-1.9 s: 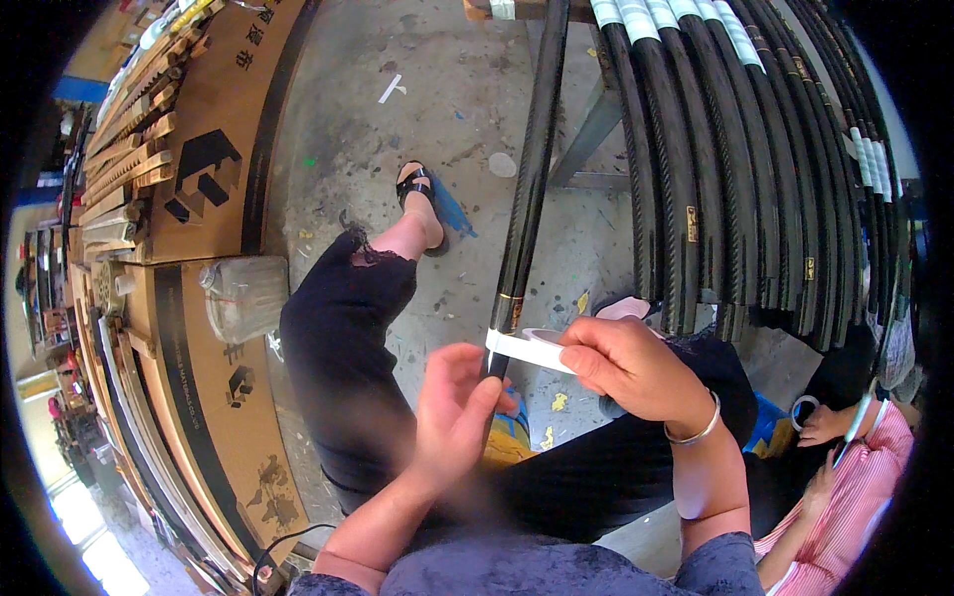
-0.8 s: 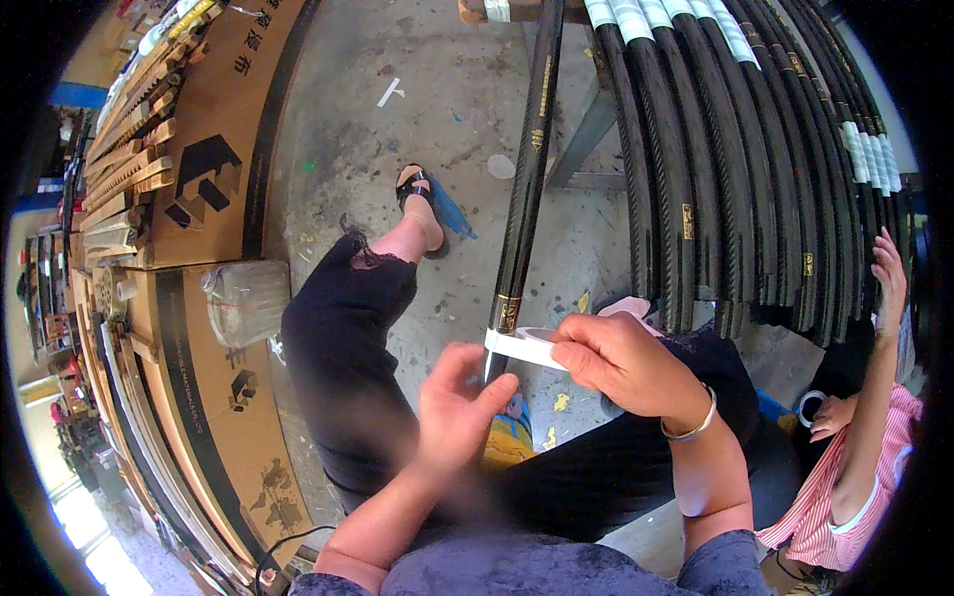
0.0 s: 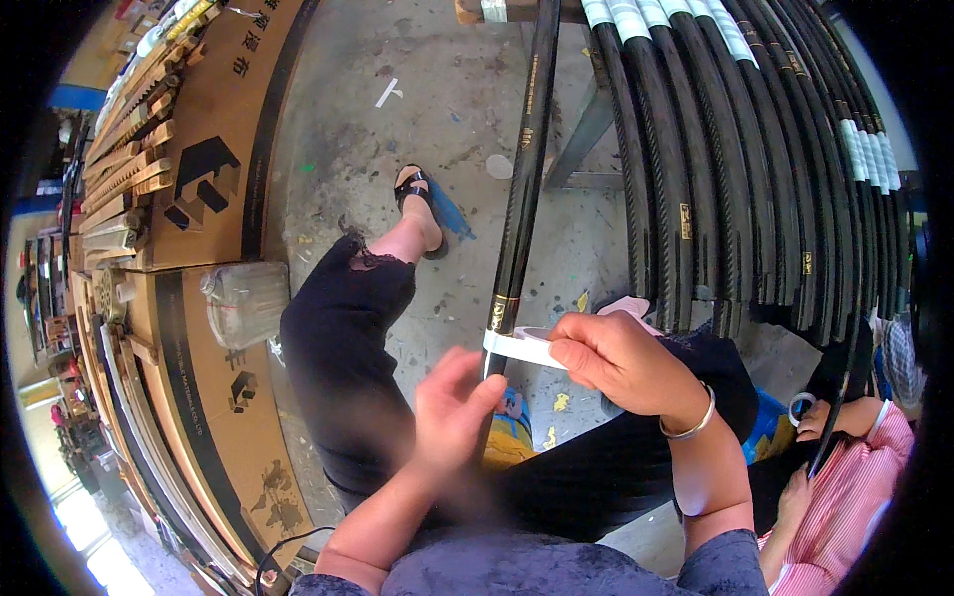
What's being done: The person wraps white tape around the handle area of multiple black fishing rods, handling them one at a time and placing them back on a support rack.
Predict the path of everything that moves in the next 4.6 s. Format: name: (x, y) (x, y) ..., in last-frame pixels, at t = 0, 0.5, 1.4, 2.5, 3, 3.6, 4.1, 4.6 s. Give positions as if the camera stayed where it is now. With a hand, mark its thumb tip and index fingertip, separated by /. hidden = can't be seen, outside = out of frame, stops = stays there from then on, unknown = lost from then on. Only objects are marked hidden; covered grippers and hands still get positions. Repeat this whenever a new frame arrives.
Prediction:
left hand: (500, 378)/(501, 374) (497, 375)/(500, 371) (484, 372)/(493, 353) (484, 373)/(489, 356) (491, 373)/(485, 354) (500, 380)/(495, 357) stops
right hand: (554, 347)/(562, 359) (553, 349)/(559, 358) (550, 349)/(554, 353) (554, 353)/(560, 358) (556, 361)/(566, 365) (552, 356)/(560, 359) (553, 355)/(561, 356) (536, 357)/(553, 359)

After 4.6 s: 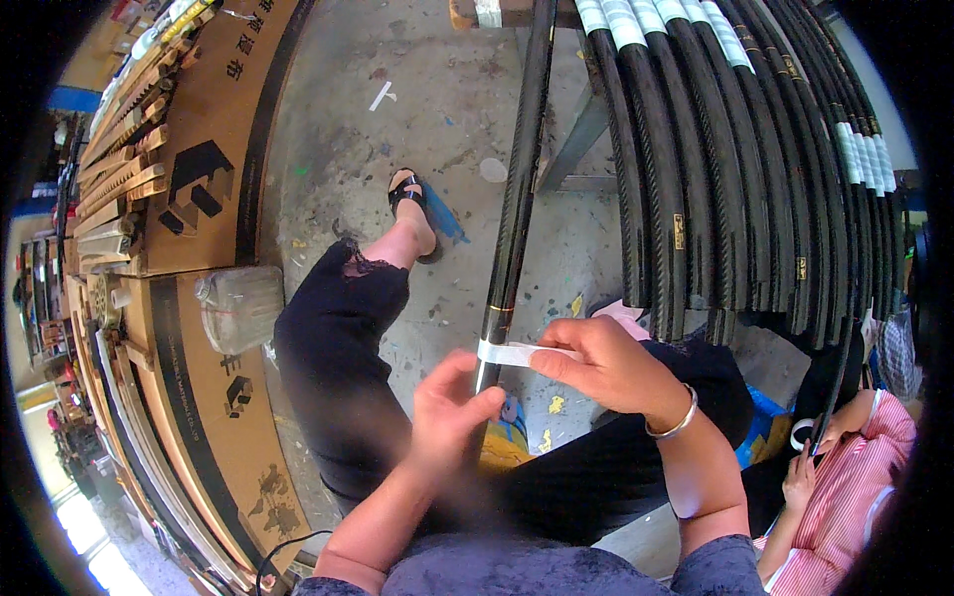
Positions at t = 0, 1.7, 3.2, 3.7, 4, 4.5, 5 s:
roll of white tape: (532, 353) (501, 324) (493, 332) (495, 333) (500, 332) (495, 334) (494, 338)
right hand: (532, 363)/(549, 364) (498, 331)/(502, 326) (497, 339)/(496, 333) (496, 338)/(497, 336) (499, 340)/(505, 337) (498, 342)/(508, 338) (497, 347)/(521, 346)

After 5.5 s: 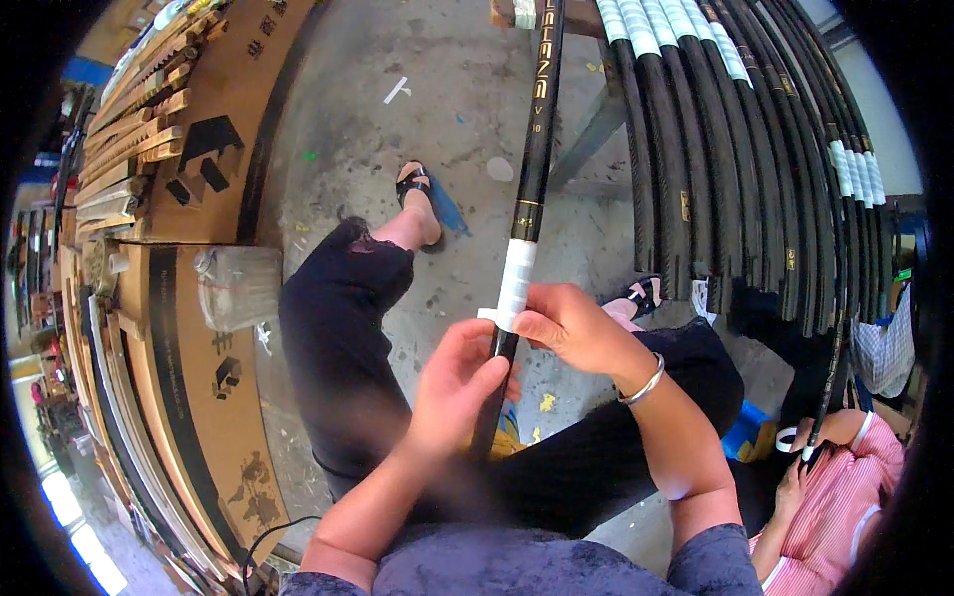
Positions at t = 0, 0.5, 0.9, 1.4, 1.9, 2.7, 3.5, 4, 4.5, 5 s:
black fishing rod with gold lettering: (531, 194) (524, 196) (522, 196) (519, 198) (517, 203) (509, 207) (491, 135) outside outside outside
roll of white tape: (507, 317) (512, 319) (517, 322) (530, 330) (521, 331) (519, 335) (521, 314) (552, 305) hidden hidden
left hand: (515, 368)/(499, 325) (510, 362)/(496, 309) (522, 364)/(500, 306) (500, 353)/(480, 301) (486, 354)/(481, 311) (502, 342)/(489, 317) (460, 341)/(496, 283) (525, 214)/(526, 148) outside (726, 37)/outside
right hand: (507, 322)/(518, 324) (502, 325)/(509, 320) (504, 329)/(515, 323) (514, 341)/(537, 336) (503, 339)/(525, 334) (511, 343)/(514, 336) (523, 316)/(534, 319) (550, 310)/(563, 311) stops

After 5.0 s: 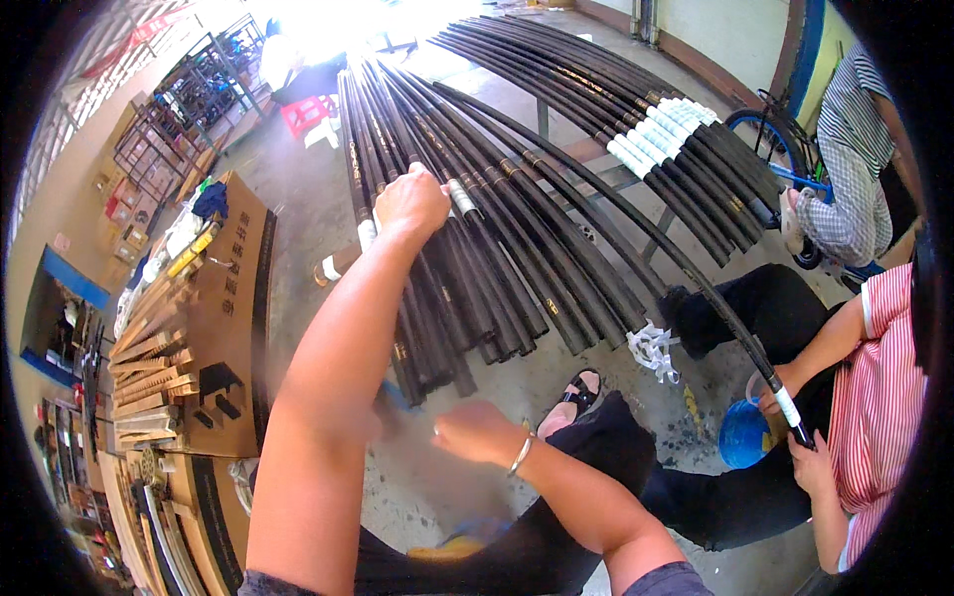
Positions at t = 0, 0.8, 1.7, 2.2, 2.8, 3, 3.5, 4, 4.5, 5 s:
roll of white tape: hidden (521, 387) (554, 356) (559, 353) (550, 371) (544, 429) (445, 466) (387, 457) (386, 467) (394, 463)
black fishing rod with gold lettering: hidden hidden hidden (454, 176) (393, 151) (303, 236) (315, 378) (288, 414) stops
left hand: (447, 183)/(413, 178) (385, 234)/(367, 215) (404, 252)/(378, 238) (503, 178)/(496, 188) (450, 204)/(427, 176) (381, 338)/(350, 293) (425, 501)/(391, 464) (401, 515)/(353, 471) (388, 491)/(366, 467) (387, 489)/(375, 481)
right hand: (440, 442)/(457, 437) (529, 361)/(516, 373) (584, 305)/(564, 320) (563, 306)/(560, 331) (523, 394)/(535, 358) (518, 441)/(530, 397) (430, 482)/(440, 429) (402, 480)/(387, 429) (406, 501)/(379, 451) (404, 503)/(375, 459)

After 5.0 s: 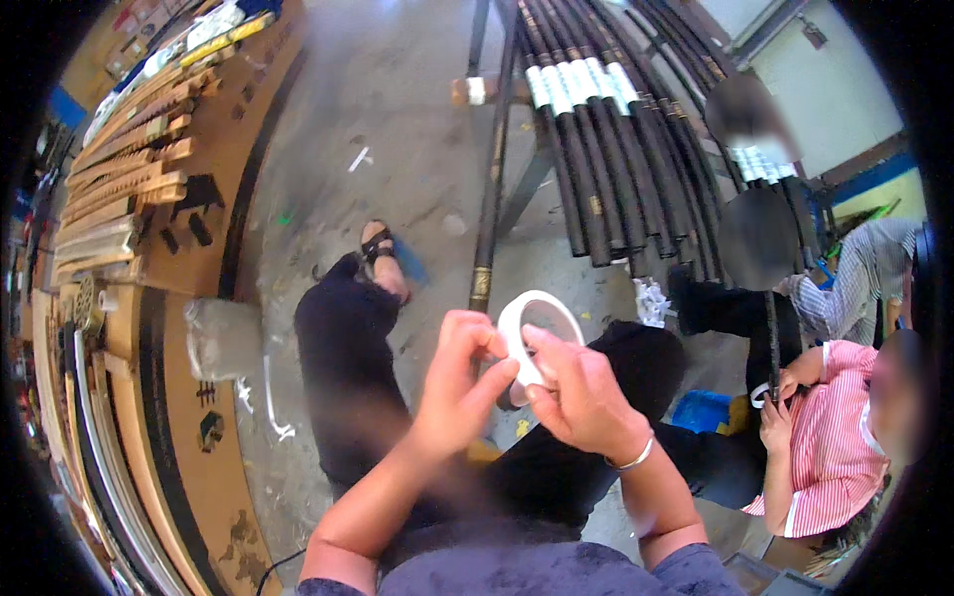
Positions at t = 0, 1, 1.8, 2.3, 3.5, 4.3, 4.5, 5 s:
roll of white tape: (540, 337) (529, 349) (509, 321) stops
black fishing rod with gold lettering: (487, 221) (481, 239) (481, 244) (481, 244) (488, 232) stops
left hand: (509, 370)/(494, 357) (486, 362)/(454, 309) (502, 371)/(466, 322) (483, 354)/(451, 304) (489, 361)/(477, 315) stops
right hand: (526, 389)/(525, 328) (532, 352)/(522, 351) (512, 331)/(513, 331) (502, 324)/(502, 324) (492, 318)/(498, 332) stops

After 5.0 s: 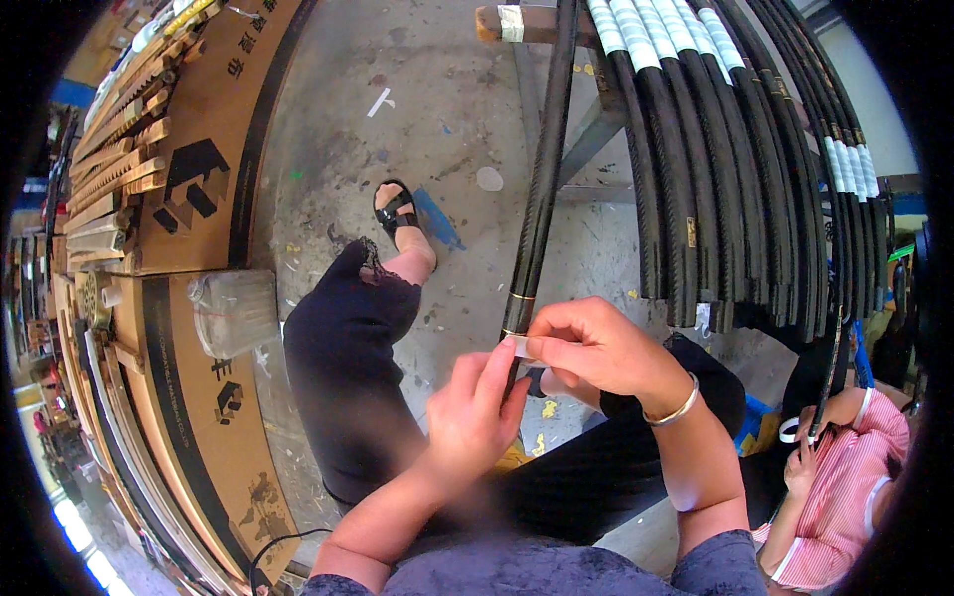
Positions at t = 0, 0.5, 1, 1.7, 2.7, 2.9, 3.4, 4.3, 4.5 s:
roll of white tape: (541, 344) (542, 344) (542, 342) (539, 336) (547, 338) (565, 345) (561, 356) stops
left hand: (519, 387)/(508, 338) (517, 386)/(507, 338) (516, 384)/(505, 338) (511, 383)/(501, 334) (517, 383)/(497, 325) (514, 380)/(493, 324) (500, 380)/(482, 324) stops
right hand: (530, 348)/(539, 362) (530, 347)/(538, 362) (529, 347)/(536, 355) (523, 342)/(526, 347) (537, 351)/(529, 345) (580, 358)/(560, 343) (572, 363)/(576, 374) (564, 371)/(568, 379) (562, 366)/(566, 373)

